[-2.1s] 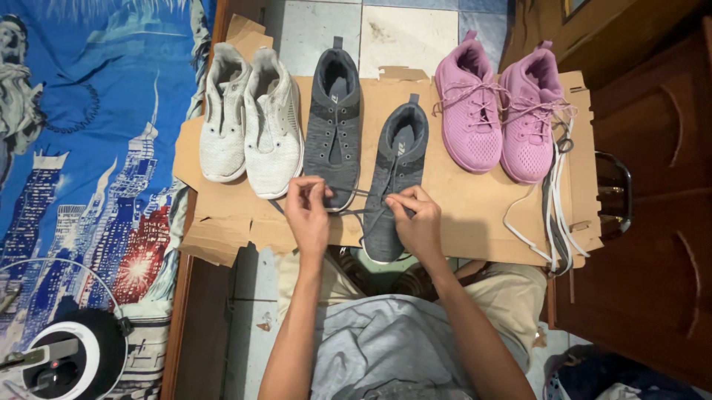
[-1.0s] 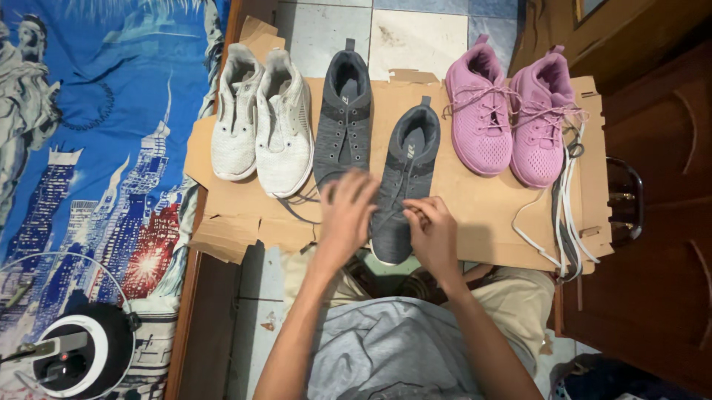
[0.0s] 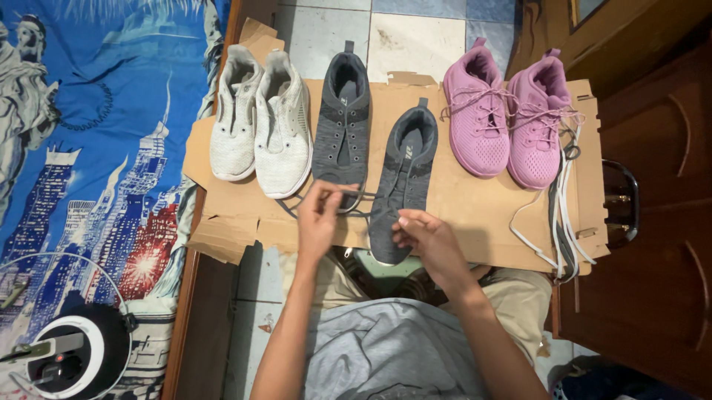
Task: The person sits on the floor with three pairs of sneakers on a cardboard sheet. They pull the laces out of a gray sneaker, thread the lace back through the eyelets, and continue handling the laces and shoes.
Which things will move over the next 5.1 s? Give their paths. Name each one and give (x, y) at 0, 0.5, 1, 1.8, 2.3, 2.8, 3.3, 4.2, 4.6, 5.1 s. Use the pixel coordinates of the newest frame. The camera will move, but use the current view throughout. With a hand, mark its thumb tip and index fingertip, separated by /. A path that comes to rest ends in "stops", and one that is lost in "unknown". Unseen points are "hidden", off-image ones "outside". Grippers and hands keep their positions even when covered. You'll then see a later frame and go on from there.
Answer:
dark gray shoelace: (353, 200) (369, 207) (349, 207) (342, 212) (345, 215) (348, 215) (336, 219) (339, 214) (341, 213) (373, 213)
left hand: (338, 190)/(340, 192) (355, 209)/(349, 191) (331, 201)/(330, 218) (276, 203)/(288, 216) (360, 226)/(357, 218) (342, 213)/(344, 224) (305, 210)/(301, 199) (382, 223)/(387, 226) (382, 220)/(387, 222) (348, 207)/(346, 209)
right hand: (405, 220)/(396, 214) (405, 221)/(396, 216) (404, 219)/(401, 203) (397, 225)/(401, 208) (395, 222)/(402, 206) (393, 222)/(397, 208) (394, 219)/(403, 207) (386, 236)/(385, 217) (383, 239)/(380, 236) (468, 217)/(462, 235)

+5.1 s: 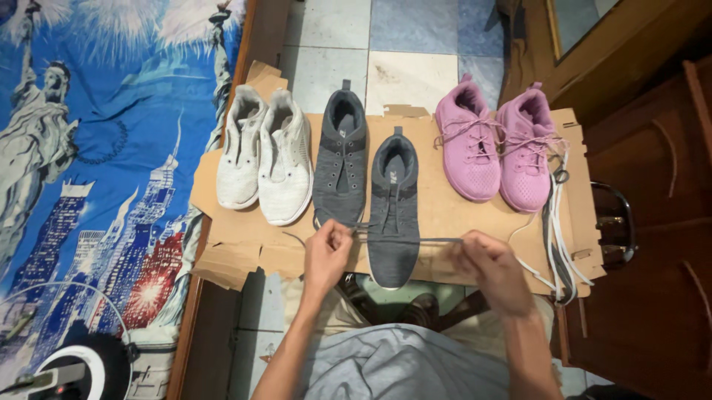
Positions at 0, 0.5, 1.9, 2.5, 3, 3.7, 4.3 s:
dark gray shoelace: (373, 238) (353, 252) (343, 249) (332, 249) (336, 253) stops
left hand: (349, 232)/(347, 234) (390, 275)/(395, 279) (387, 257)/(385, 257) (379, 235)/(377, 235) (386, 236)/(384, 232) (385, 228)/(387, 228) (387, 227)/(389, 227)
right hand: (466, 240)/(461, 258) (423, 268)/(417, 272) (406, 246)/(411, 249) (389, 233)/(400, 234) (402, 232)/(406, 229) (405, 227)/(405, 223) (407, 225)/(404, 222)

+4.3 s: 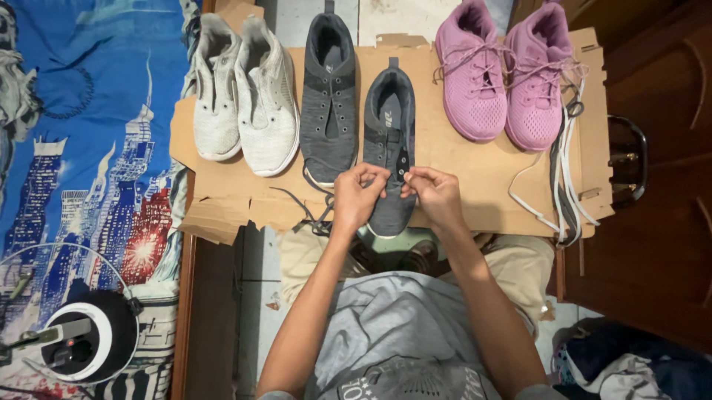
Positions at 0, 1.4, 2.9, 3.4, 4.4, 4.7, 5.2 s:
dark gray shoelace: (329, 207) (334, 196) (336, 196) (404, 170) (415, 169) stops
left hand: (385, 174)/(386, 175) (392, 166)/(390, 163) (397, 169)/(395, 160) (397, 169)/(397, 167) (399, 171)/(398, 168) (401, 171)/(401, 170) (410, 193)/(393, 164)
right hand: (405, 172)/(402, 169) (403, 168)/(403, 164) (417, 170)/(417, 168) (450, 163)/(455, 140) (445, 169)/(445, 169) (453, 164)/(461, 152) (442, 164)/(442, 164)

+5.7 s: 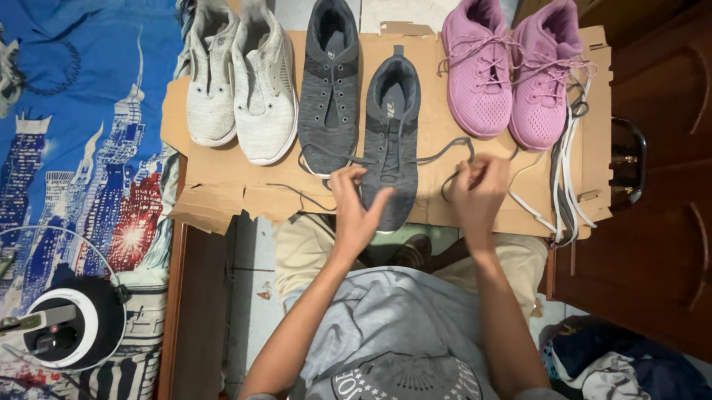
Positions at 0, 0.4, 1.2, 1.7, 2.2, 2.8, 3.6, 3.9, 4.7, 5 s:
dark gray sneaker: (390, 142) (393, 140) (398, 151) (393, 156) stops
dark gray shoelace: (418, 162) (412, 158) (404, 170) (419, 180) (412, 191) (395, 192) (369, 206) (368, 207) (386, 193) (386, 169)
left hand: (391, 189)/(363, 169) (378, 176)/(365, 160) (357, 161)/(363, 167) (356, 188)/(364, 184) (389, 204)/(389, 199) (374, 200)/(381, 202) (365, 176)/(376, 170) (370, 176)/(369, 170) (380, 165)/(377, 155) (377, 170)/(394, 125)
right hand: (466, 162)/(475, 163) (421, 146)/(417, 158) (458, 152)/(445, 158) (469, 166)/(458, 166) (537, 154)/(528, 152) (435, 190)/(423, 188) (377, 242)/(361, 231) (371, 241)/(362, 228) (397, 208)/(390, 195) (399, 171)/(397, 159)

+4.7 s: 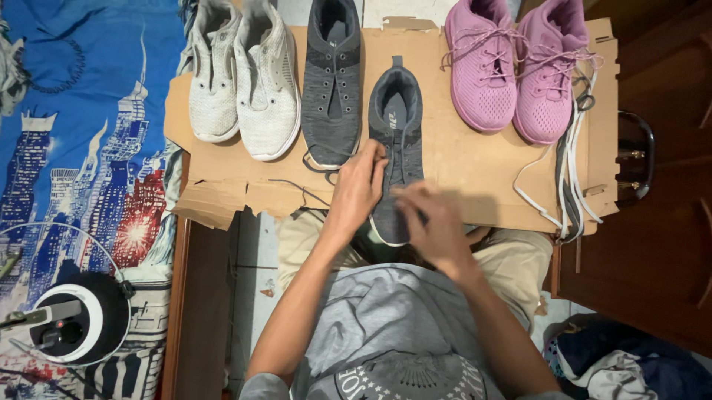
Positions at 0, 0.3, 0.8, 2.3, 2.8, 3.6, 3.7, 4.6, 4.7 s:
dark gray shoelace: (389, 189) (389, 165) (387, 161) (419, 153) (413, 163) (415, 165) (418, 163) (403, 169) (392, 168)
left hand: (383, 161)/(380, 151) (380, 166)/(397, 120) (381, 158)/(378, 142) (391, 166)/(383, 141) (390, 166)/(384, 141) (381, 155)/(384, 140) (381, 155)/(385, 139) (366, 171)/(368, 176) (368, 162)/(371, 164)
right hand: (401, 204)/(394, 191) (402, 167)/(400, 155) (399, 171)/(397, 151) (508, 131)/(510, 138) (416, 164)/(424, 161) (421, 161)/(427, 161) (430, 162)/(435, 163) (426, 175)/(433, 165) (414, 174)/(421, 167)

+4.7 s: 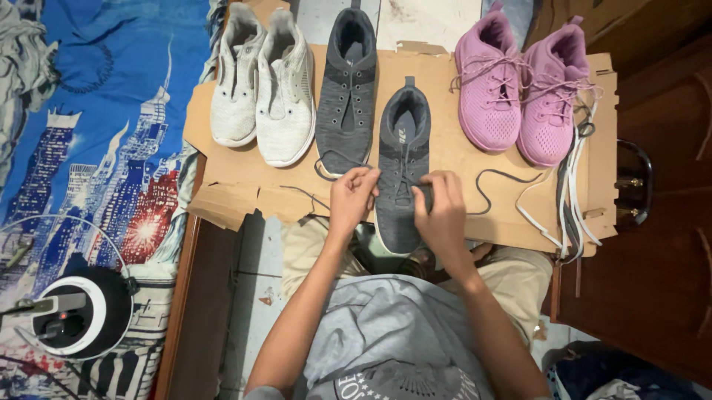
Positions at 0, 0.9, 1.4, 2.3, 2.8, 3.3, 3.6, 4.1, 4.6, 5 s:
dark gray shoelace: (396, 182) (382, 205) (394, 201) (421, 176) (399, 179) (401, 180) stops
left hand: (373, 175)/(376, 177) (416, 231)/(420, 224) (412, 248)/(420, 240) (397, 193)/(391, 192) (262, 152)/(270, 140) (356, 180)/(358, 153) (399, 176)/(403, 156) (399, 182)/(401, 167) (400, 165)/(405, 148) (401, 179)/(402, 175)
right hand: (418, 189)/(425, 182) (425, 214)/(409, 215) (474, 200)/(466, 193) (482, 194)/(485, 186) (483, 190)/(482, 200) (431, 192)/(437, 171) (422, 183)/(427, 178) (421, 180)/(423, 174) (413, 188)/(413, 180) (417, 179)/(421, 176)

